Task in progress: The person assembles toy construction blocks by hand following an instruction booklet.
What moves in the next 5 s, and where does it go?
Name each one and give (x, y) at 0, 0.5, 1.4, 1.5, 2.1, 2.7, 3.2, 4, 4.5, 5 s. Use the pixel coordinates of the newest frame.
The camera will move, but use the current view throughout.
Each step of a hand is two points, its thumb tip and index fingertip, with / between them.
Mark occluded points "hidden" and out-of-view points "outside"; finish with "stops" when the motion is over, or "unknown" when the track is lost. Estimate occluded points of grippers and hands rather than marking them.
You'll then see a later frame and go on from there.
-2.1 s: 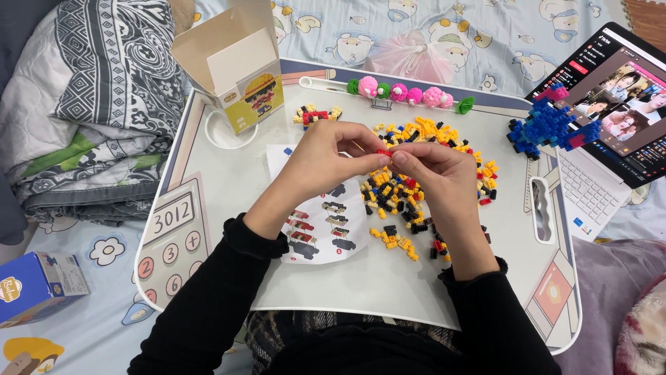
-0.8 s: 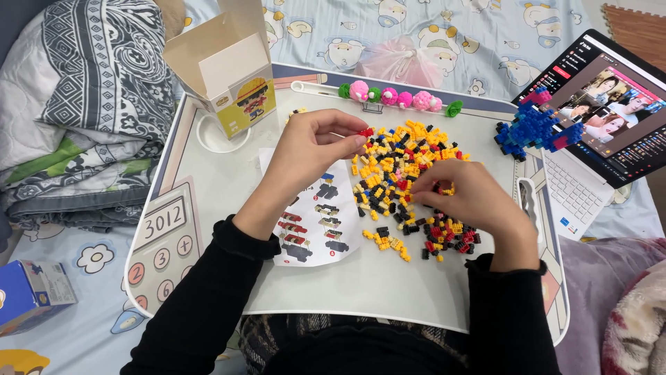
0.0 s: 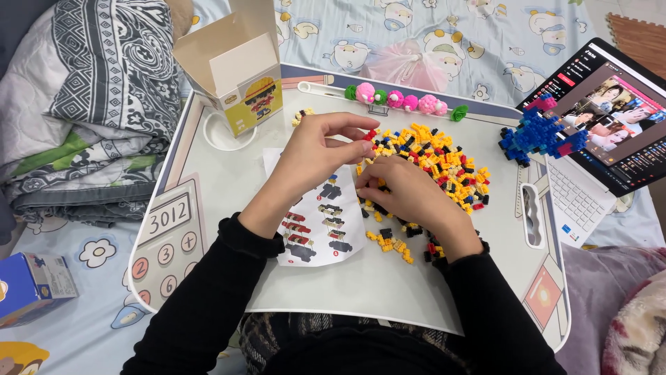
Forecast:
small red block assembly: (369, 135) (372, 137) (385, 146) (385, 146) (386, 152) (389, 154) (389, 162) (388, 159) (369, 132) (368, 130)
left hand: (372, 148)/(377, 124) (376, 151)/(384, 124) (389, 167)/(394, 131) (390, 167)/(394, 131) (388, 170)/(395, 137) (389, 167)/(401, 136) (390, 176)/(403, 148) (391, 176)/(402, 144) (377, 142)/(383, 115) (375, 145)/(381, 118)
right hand: (361, 193)/(360, 190) (389, 176)/(390, 165) (394, 151)/(393, 136) (393, 151)/(392, 136) (393, 158)/(393, 145) (394, 159)/(388, 156) (395, 167)/(393, 168) (393, 163)/(389, 162) (398, 196)/(394, 190) (433, 169)/(434, 167)

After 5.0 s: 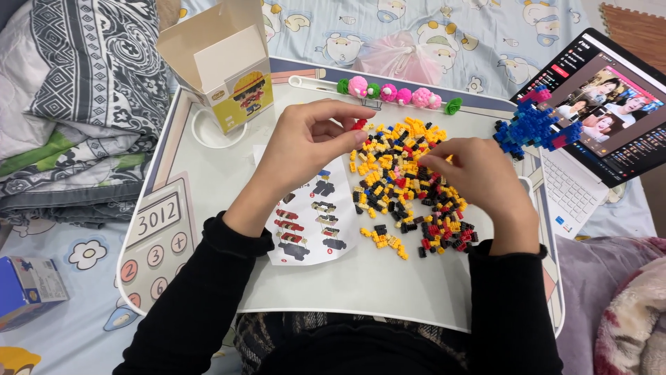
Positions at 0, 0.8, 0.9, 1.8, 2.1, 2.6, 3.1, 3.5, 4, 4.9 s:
small red block assembly: (359, 124) (361, 126) (362, 127) (375, 142) (383, 148) (379, 144) (378, 143) (378, 144) (379, 145) (371, 149)
tiny black brick: hidden hidden hidden (395, 151) (393, 143) (386, 137) (386, 136) (384, 135) hidden hidden
left hand: (367, 139)/(372, 112) (367, 141)/(374, 114) (368, 141)/(375, 116) (379, 162)/(385, 128) (385, 168)/(393, 130) (383, 157)/(390, 124) (383, 157)/(387, 122) (383, 157)/(386, 122) (384, 159)/(387, 123) (368, 161)/(372, 122)
right hand: (427, 163)/(428, 160) (397, 189)/(391, 177) (394, 188)/(390, 177) (396, 162)/(396, 149) (396, 145)/(390, 139) (394, 130)/(378, 133) (396, 132)/(384, 131) (396, 132)/(386, 129) (393, 132)/(384, 128) (375, 158)/(375, 144)

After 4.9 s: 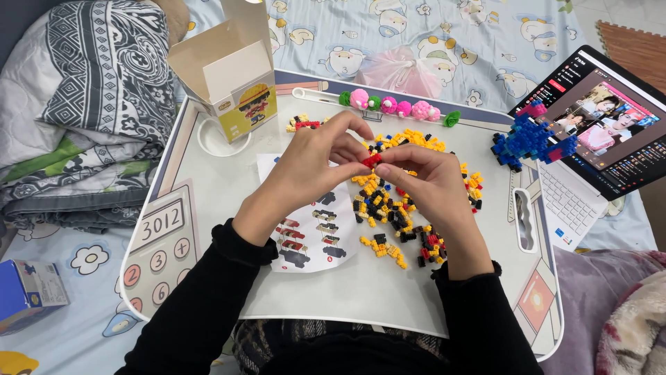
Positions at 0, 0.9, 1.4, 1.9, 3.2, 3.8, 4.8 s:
small red block assembly: (371, 160) (374, 165) (367, 151) (368, 151) (379, 156) stops
left hand: (369, 173)/(372, 135) (376, 180)/(390, 156) (370, 162)/(376, 144) (368, 168)/(375, 144) (377, 168)/(384, 139) (382, 163)/(383, 140) (378, 164)/(382, 146)
right hand: (376, 170)/(376, 156) (378, 168)/(379, 160) (391, 186)/(386, 183) (383, 194)/(384, 192) (399, 156)/(398, 147) (405, 149)/(393, 148) (402, 150)/(394, 149)

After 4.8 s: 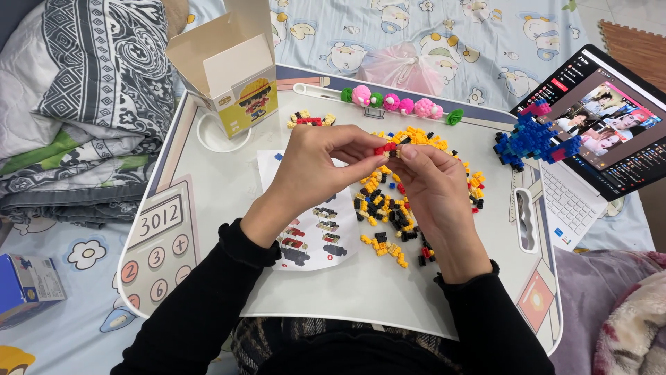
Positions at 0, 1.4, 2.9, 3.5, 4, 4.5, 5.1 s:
small red block assembly: (386, 150) (385, 158) (371, 149) stops
left hand: (382, 162)/(387, 144) (385, 169)/(391, 151) (372, 160)/(376, 138) stops
right hand: (406, 148)/(398, 147) (393, 163)/(396, 142) (378, 204)/(376, 198) (382, 195)/(379, 178) (390, 190)/(385, 180) (442, 203)/(431, 198) (402, 195)/(403, 187)

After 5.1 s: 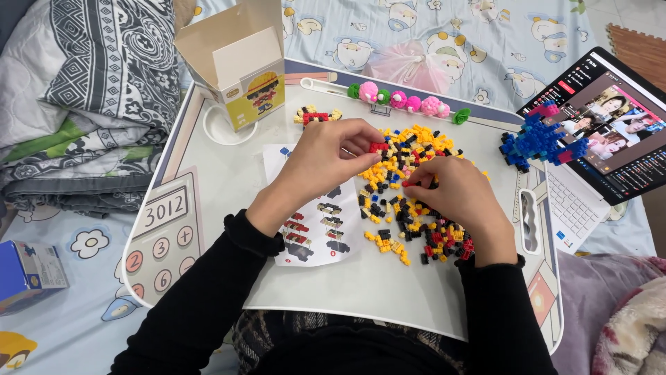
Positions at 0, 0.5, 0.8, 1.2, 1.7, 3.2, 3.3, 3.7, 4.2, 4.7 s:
small red block assembly: (379, 148) (380, 152) (379, 150) (382, 155) (381, 154) (393, 159) (393, 160) (393, 162) (385, 156) (384, 151)
tiny red brick: hidden (410, 177) (418, 164) (418, 161) (417, 165) (413, 154) (407, 156) (406, 157) hidden hidden
left hand: (379, 157)/(385, 138) (380, 161)/(386, 141) (381, 159)/(390, 140) (384, 165)/(391, 143) (384, 165)/(389, 143) (396, 174)/(397, 152) (394, 174)/(396, 152) (394, 173)/(398, 153) (390, 169)/(394, 149) (391, 163)/(394, 148)
right hand: (408, 192)/(409, 185) (406, 188)/(411, 176) (412, 173)/(413, 161) (423, 164)/(417, 158) (419, 168)/(415, 154) (416, 155)/(410, 149) (413, 155)/(405, 150) (413, 156)/(405, 151) (403, 184)/(403, 175) (439, 191)/(432, 192)

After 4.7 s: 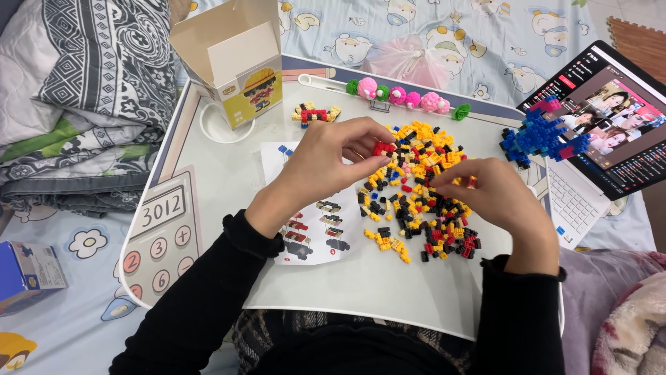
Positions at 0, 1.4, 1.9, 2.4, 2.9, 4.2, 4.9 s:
small red block assembly: (383, 149) (387, 149) (390, 151) (390, 154) (390, 155) (391, 168) (391, 172)
tiny red brick: hidden (418, 160) (410, 149) (402, 152) (400, 153) hidden hidden
left hand: (389, 160)/(392, 146) (394, 163)/(399, 139) (395, 166)/(397, 139) (395, 168)/(395, 147) (393, 168)/(395, 147) (393, 180)/(397, 161) (393, 184)/(399, 166)
right hand: (439, 189)/(431, 190) (419, 170)/(420, 155) (412, 147)/(407, 140) (407, 151)/(400, 145) (405, 153)/(399, 147) (399, 173)/(398, 145) (395, 175)/(408, 164)

